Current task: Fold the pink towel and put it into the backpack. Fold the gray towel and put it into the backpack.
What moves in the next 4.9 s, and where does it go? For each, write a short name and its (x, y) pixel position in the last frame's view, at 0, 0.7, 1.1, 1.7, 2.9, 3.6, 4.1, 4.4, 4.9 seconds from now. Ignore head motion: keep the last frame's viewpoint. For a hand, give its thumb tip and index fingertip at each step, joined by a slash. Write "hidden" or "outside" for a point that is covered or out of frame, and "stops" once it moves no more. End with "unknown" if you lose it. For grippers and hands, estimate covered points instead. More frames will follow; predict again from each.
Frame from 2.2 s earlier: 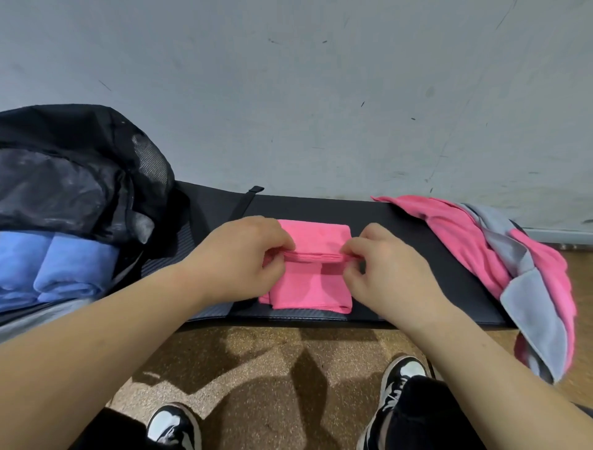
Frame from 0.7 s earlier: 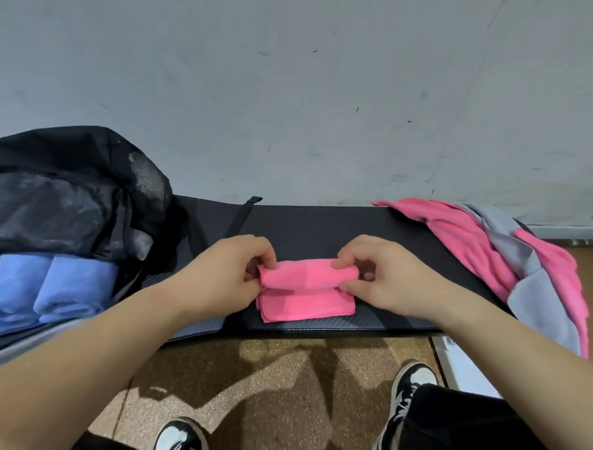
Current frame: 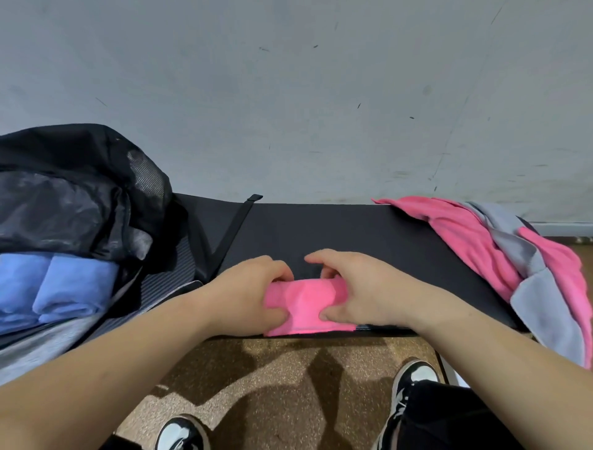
pink towel: (308, 305) (226, 265) outside outside outside outside stops
gray towel: (533, 278) (533, 278) (533, 278) (533, 278) (533, 278) (533, 278) (533, 278) (533, 278) (542, 296)
pink towel: (477, 246) (477, 246) (477, 246) (477, 246) (477, 246) (477, 246) (467, 231) (448, 233) (448, 242)
left hand: (285, 316)/(295, 288) (227, 270)/(244, 260) outside outside outside (292, 235)/(306, 225) (374, 258)/(382, 247) (371, 262)/(378, 251) (388, 269)/(395, 256)
right hand: (321, 316)/(306, 267) (204, 277)/(236, 261) (63, 275)/(89, 250) (6, 250)/(19, 221) (16, 249)/(22, 242) (320, 227)/(323, 240) (472, 255)/(480, 245) (441, 250)/(436, 246) (500, 249)/(519, 253)

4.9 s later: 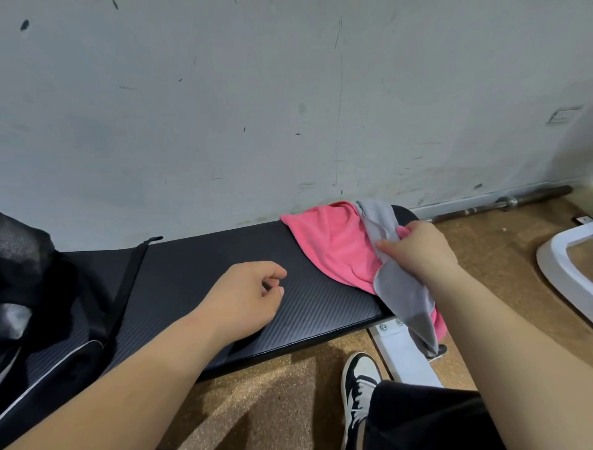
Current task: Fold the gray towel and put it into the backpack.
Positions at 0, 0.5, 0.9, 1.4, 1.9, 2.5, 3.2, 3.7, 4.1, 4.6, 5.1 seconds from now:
gray towel: (398, 278) (383, 274) (383, 263) (351, 225) (259, 262) (172, 306) (144, 322) (182, 346) (139, 359) (127, 334) (96, 386)
pink towel: (341, 243) (337, 242) (402, 259) stops
left hand: (279, 284)/(287, 270) (274, 282)/(283, 266) (282, 287)/(290, 271) (312, 251)/(316, 251) (227, 262)/(235, 267) (136, 320)/(130, 299) (101, 350)/(95, 360) (140, 422)/(142, 366) (138, 345)/(121, 347) (79, 312)/(92, 314) (115, 296)/(139, 283)
right hand: (380, 240)/(397, 240) (389, 205)/(387, 186) (371, 260)/(385, 236) (380, 178)/(380, 180) (313, 259)/(311, 240) (223, 304)/(218, 272) (217, 303)/(227, 302) (204, 319)/(200, 316) (168, 294)/(183, 302) (224, 193)/(230, 207) (143, 272)/(134, 278)

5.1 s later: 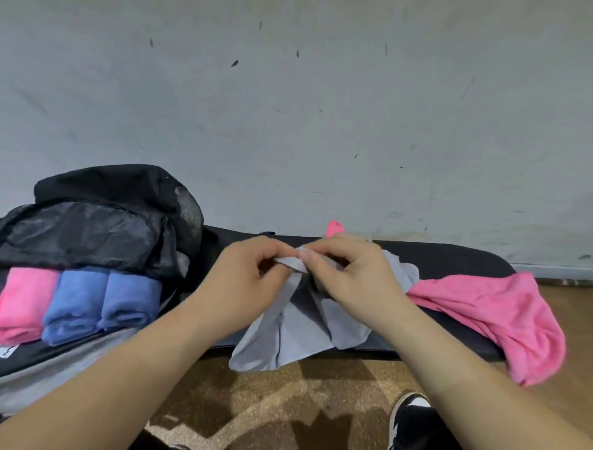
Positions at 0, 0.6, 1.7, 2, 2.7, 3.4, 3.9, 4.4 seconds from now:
gray towel: (306, 315) (296, 271) (304, 284) (305, 288) (306, 290) (305, 303) (286, 315) (282, 316)
left hand: (285, 264)/(305, 259) (251, 200)/(259, 201) (294, 232)/(302, 241) (301, 239)/(309, 239) (310, 248)/(312, 244) (280, 234)/(285, 236) (240, 230)/(244, 233) (233, 235)/(235, 236)
right hand: (305, 253)/(299, 255) (349, 248)/(363, 255) (321, 266)/(306, 235) (311, 242)/(316, 242) (307, 239)/(312, 241) (312, 301)/(331, 280) (372, 297)/(361, 299) (370, 294)/(355, 297)

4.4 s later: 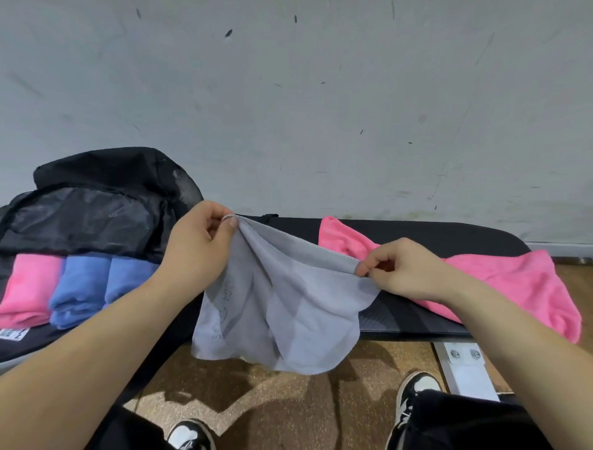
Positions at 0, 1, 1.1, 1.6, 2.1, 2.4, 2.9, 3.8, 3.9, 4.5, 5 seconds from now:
gray towel: (283, 299) (328, 302) (341, 297) (315, 290) (315, 283) (319, 286) (317, 302) (297, 284) (300, 282) (310, 284) (309, 282)
left hand: (230, 217)/(232, 218) (220, 247)/(231, 243) (203, 246)/(223, 234) (232, 216)/(237, 216) (238, 211)/(239, 218) (275, 213)/(274, 219) (313, 229)/(328, 221) (266, 203)/(271, 201) (261, 204)/(269, 204) (274, 230)/(277, 228) (287, 229)/(278, 201)
right hand: (373, 275)/(358, 279) (451, 248)/(437, 226) (482, 240)/(468, 215) (419, 223)/(416, 219) (389, 207)/(389, 210) (359, 215)/(358, 216) (321, 229)/(320, 231) (350, 224)/(338, 220) (355, 218)/(350, 224) (343, 228)/(345, 232) (331, 226)/(337, 197)

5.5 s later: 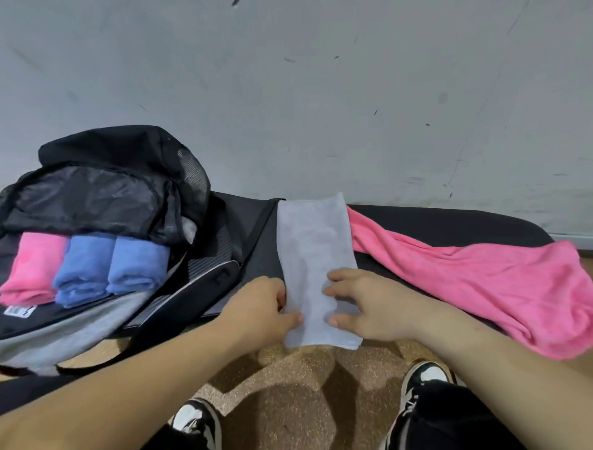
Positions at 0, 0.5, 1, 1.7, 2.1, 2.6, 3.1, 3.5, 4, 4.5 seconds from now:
gray towel: (317, 271) (313, 275) (318, 273) (316, 263) (320, 271) (323, 251) (317, 251) (318, 275) (320, 280) (317, 260)
left hand: (301, 317)/(279, 312) (286, 320)/(274, 314) (291, 252)/(289, 237) (290, 221)/(267, 179) (295, 225)/(295, 200) (301, 209)/(295, 202) (278, 199)/(283, 193) (286, 294)/(289, 286) (290, 257)/(290, 224) (289, 242)/(289, 232)
right hand: (328, 318)/(322, 286) (330, 313)/(322, 290) (343, 218)/(348, 219) (334, 214)/(325, 190) (354, 218)/(346, 214) (352, 191)/(350, 187) (358, 206)/(353, 198) (368, 292)/(357, 284) (351, 255)/(350, 236) (352, 252)/(345, 239)

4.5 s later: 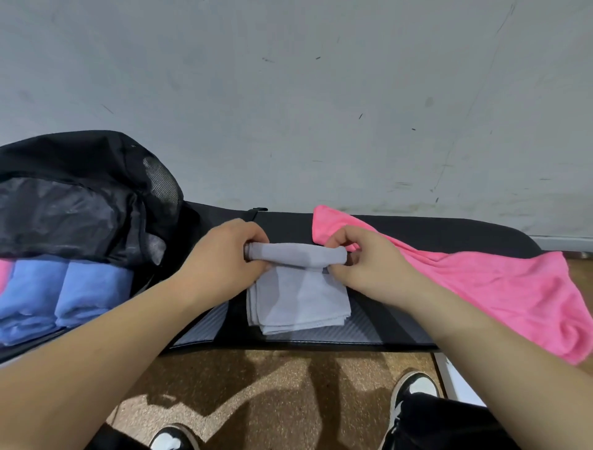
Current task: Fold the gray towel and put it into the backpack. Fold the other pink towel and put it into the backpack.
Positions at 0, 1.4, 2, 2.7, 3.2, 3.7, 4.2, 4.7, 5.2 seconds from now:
gray towel: (297, 286) (264, 281) outside outside outside outside hidden hidden hidden
pink towel: (491, 286) (491, 286) (491, 286) (491, 286) (491, 286) (491, 286) (491, 286) (440, 273) (383, 282)
left hand: (269, 260)/(268, 250) (265, 249)/(273, 242) outside outside outside (76, 251)/(85, 245) (311, 272)/(319, 270) (306, 255)/(321, 237) (273, 263)/(282, 250)
right hand: (337, 270)/(330, 256) (265, 285)/(269, 254) (69, 242)/(104, 239) outside outside (92, 248)/(111, 254) (372, 285)/(381, 264) (338, 283)/(332, 279) (371, 274)/(367, 270)

